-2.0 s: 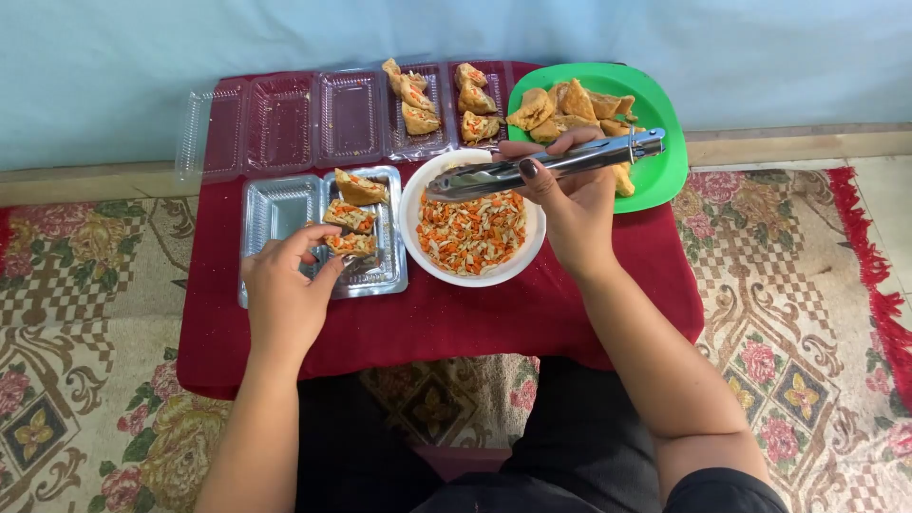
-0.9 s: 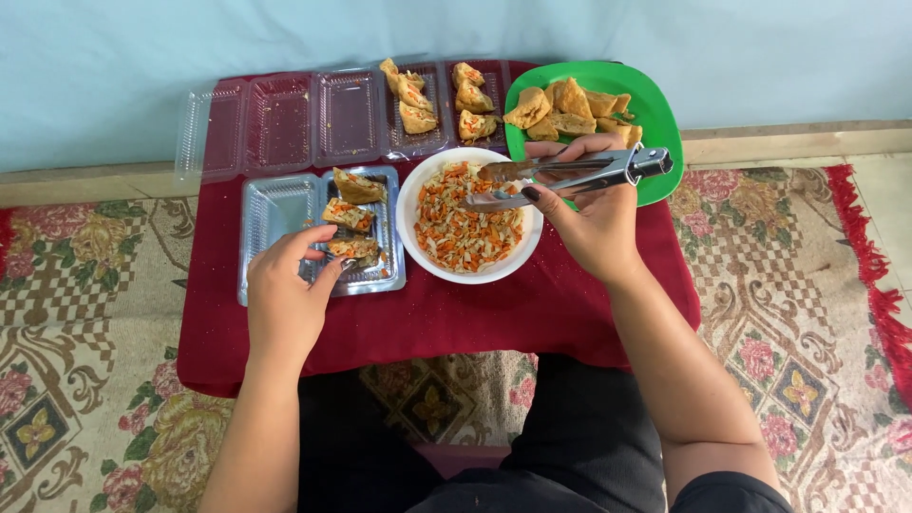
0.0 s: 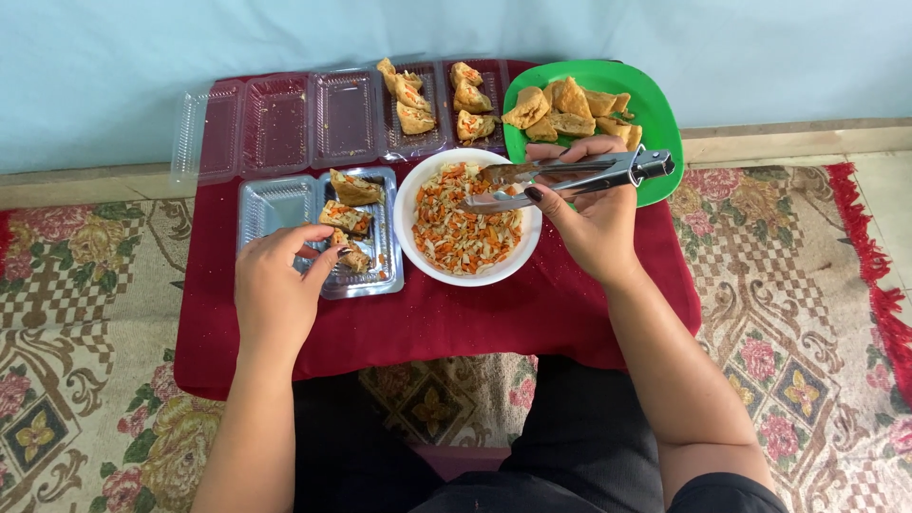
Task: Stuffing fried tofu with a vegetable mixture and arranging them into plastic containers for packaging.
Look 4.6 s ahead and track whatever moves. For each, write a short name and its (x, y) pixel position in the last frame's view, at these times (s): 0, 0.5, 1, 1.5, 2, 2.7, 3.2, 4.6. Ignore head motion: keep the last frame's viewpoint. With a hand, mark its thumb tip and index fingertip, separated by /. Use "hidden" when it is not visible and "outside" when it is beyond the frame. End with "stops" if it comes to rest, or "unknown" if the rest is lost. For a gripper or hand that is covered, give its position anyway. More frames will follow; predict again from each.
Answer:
metal tongs: (570, 177) (570, 176) (579, 171) (579, 174) (578, 176) (582, 175) (587, 180) (536, 226)
stuffed fried tofu piece: (349, 252) (352, 249) (345, 193) (357, 192) (357, 191) stops
stuffed fried tofu piece: (345, 218) (345, 218) (345, 218) (345, 218) (345, 218) (351, 236) stops
stuffed fried tofu piece: (355, 188) (355, 188) (355, 188) (355, 188) (355, 188) (353, 213) (346, 208) (346, 208)
left hand: (341, 250)/(331, 231) (341, 250)/(336, 232) (325, 191)/(315, 177) (338, 207)/(330, 190) (334, 208)/(319, 187) (346, 254)/(328, 193) (346, 259)/(316, 195) (448, 278)/(452, 234)
right hand: (530, 184)/(569, 158) (533, 181)/(571, 155) (541, 175)/(579, 153) (539, 177)/(578, 154) (539, 178)/(578, 156) (545, 175)/(583, 153) (542, 192)/(580, 170) (493, 243)/(538, 221)

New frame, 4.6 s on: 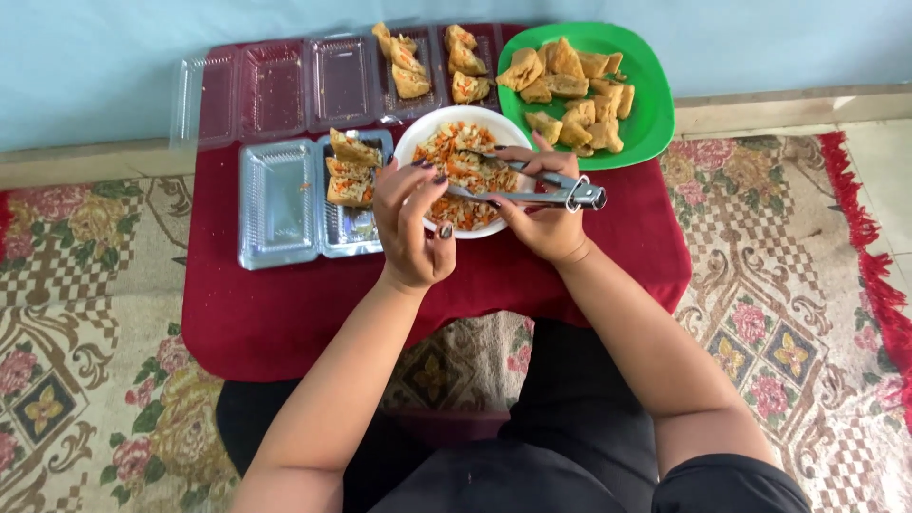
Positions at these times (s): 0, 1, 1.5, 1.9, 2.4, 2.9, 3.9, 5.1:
metal tongs: (527, 182) (524, 199) (524, 197) (526, 198) (534, 192) (536, 173) (553, 161) (527, 180)
left hand: (443, 229)/(447, 187) (450, 233)/(460, 188) (448, 225)/(462, 184) (448, 230)/(463, 191) (444, 227)/(456, 186) (427, 216)/(427, 167) stops
right hand: (486, 201)/(529, 178) (479, 205)/(523, 185) (480, 200)/(523, 181) (479, 201)/(524, 186) (492, 192)/(536, 178) (503, 179)/(544, 165) (519, 184)/(547, 147) (495, 200)/(519, 178)

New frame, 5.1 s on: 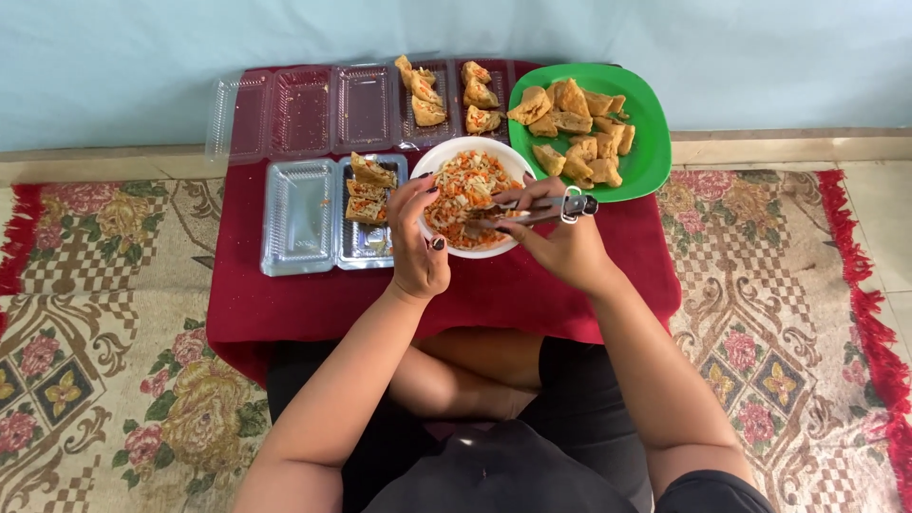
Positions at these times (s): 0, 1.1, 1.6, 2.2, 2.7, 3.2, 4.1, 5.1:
metal tongs: (533, 211) (532, 190) (555, 152) (540, 187) (552, 198) (615, 124) (590, 156) (597, 181)
left hand: (438, 238)/(441, 193) (440, 238)/(441, 191) (439, 237)/(441, 192) (440, 234)/(440, 192) (447, 227)/(439, 193) (449, 229)/(444, 193) (453, 223)/(452, 191) (461, 125)/(475, 97)
right hand: (503, 226)/(525, 208) (511, 210)/(529, 182) (513, 158)/(556, 141) (491, 193)/(539, 179) (518, 199)/(560, 196) (597, 121)/(640, 114) (565, 205)/(580, 174) (475, 125)/(492, 74)

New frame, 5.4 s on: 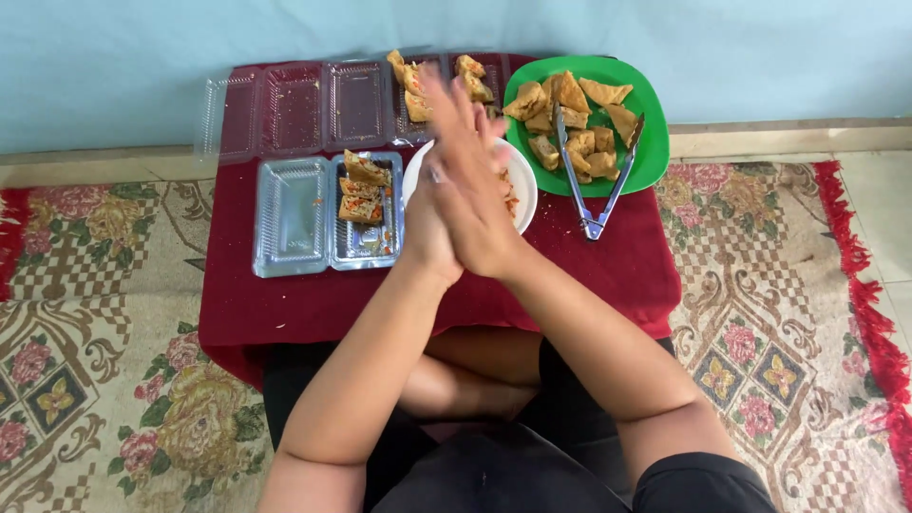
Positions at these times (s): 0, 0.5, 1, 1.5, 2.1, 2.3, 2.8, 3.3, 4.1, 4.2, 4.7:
left hand: (441, 151)/(462, 129) (379, 265)/(377, 242) (371, 263)/(372, 254) (369, 260)/(370, 252) (371, 260)/(369, 252) (371, 258)/(369, 251) (374, 260)/(368, 251) (372, 259)/(369, 253) (370, 252)/(366, 250) (371, 251)/(366, 249) (362, 252)/(358, 250)
right hand: (449, 154)/(436, 87) (426, 260)/(409, 246) (396, 265)/(381, 240) (399, 262)/(383, 244) (401, 262)/(382, 247) (402, 261)/(382, 246) (402, 264)/(382, 246) (404, 260)/(382, 245) (401, 261)/(382, 245) (400, 262)/(381, 244) (387, 252)/(383, 241)

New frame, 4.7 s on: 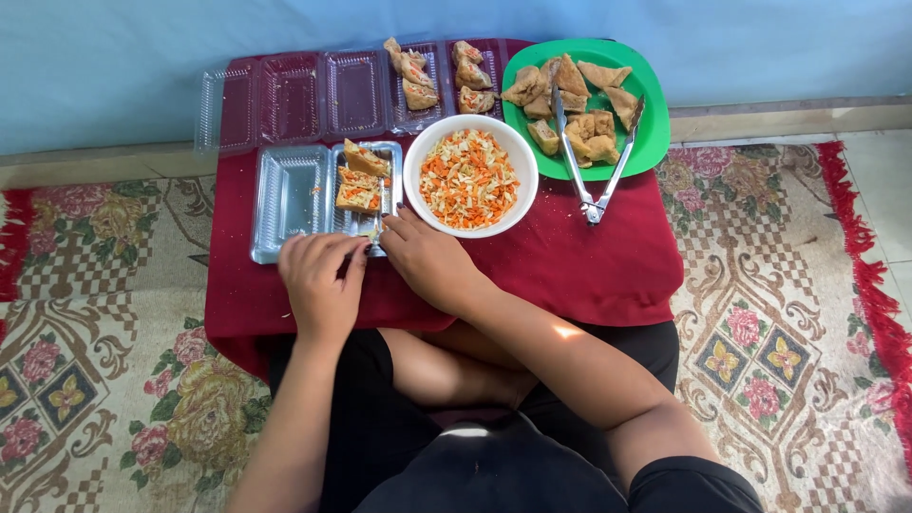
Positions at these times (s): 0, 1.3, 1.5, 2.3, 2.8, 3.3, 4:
clear plastic clamshell container: (328, 201) (317, 199) (314, 196) (310, 88) (313, 88) (322, 85) (329, 93)
stuffed fried tofu piece: (365, 158) (367, 159) (359, 147) (352, 40) (356, 54) stops
stuffed fried tofu piece: (358, 198) (351, 192) (344, 185) (337, 77) (342, 79) (350, 80) (351, 86)
stuffed fried tofu piece: (359, 178) (358, 173) (351, 163) (341, 57) (343, 63) (348, 64) (349, 68)
left hand: (365, 245)/(361, 243) (327, 229)/(328, 204) (326, 232)/(320, 200) (316, 114)/(308, 91) (321, 107)/(320, 104) (270, 99)/(292, 128) (215, 143)/(214, 143)
right hand: (389, 245)/(385, 234) (384, 244)/(373, 233) (382, 244)/(368, 232) (385, 129)/(370, 127) (388, 119)/(386, 126) (397, 124)/(391, 130) (400, 127)/(395, 127)

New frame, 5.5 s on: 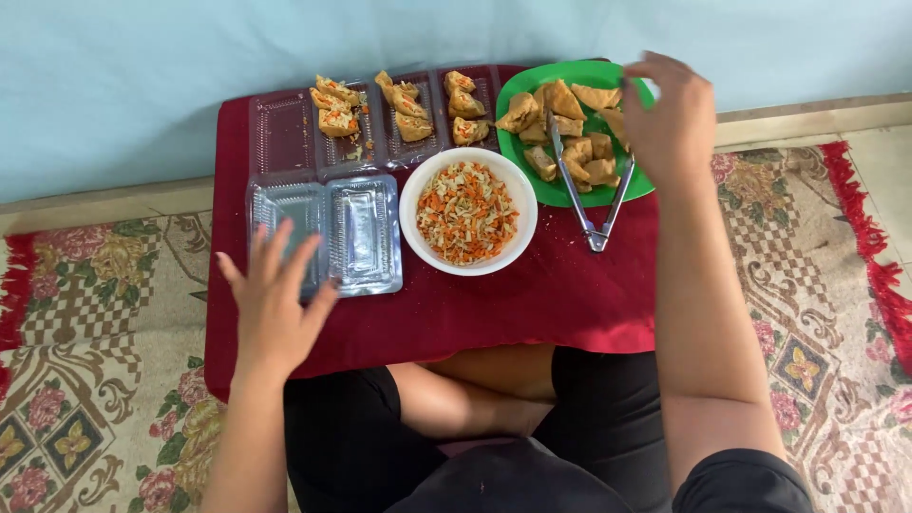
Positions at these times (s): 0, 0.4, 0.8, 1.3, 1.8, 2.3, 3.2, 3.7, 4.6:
metal tongs: (596, 185) (596, 185) (596, 185) (596, 185) (596, 185) (596, 185) (591, 149) (546, 159) (572, 68)
clear plastic clamshell container: (315, 131) (315, 131) (315, 131) (321, 136) (333, 136) (338, 135) (330, 141) stops
left hand: (333, 277)/(316, 238) (383, 288)/(355, 255) (392, 283)/(370, 252) (384, 148)/(367, 149) (400, 148)/(382, 145) (389, 134)/(383, 136) (389, 191)/(372, 152) (465, 224)/(495, 111) (470, 170)/(465, 104)
right hand: (626, 88)/(623, 77) (643, 136)/(654, 122) (648, 127)/(657, 115) (654, 122)/(660, 110) (651, 121)/(656, 107) (649, 118)/(663, 108) (578, 171)/(633, 117) (570, 198)/(573, 134) (523, 98)/(532, 61)

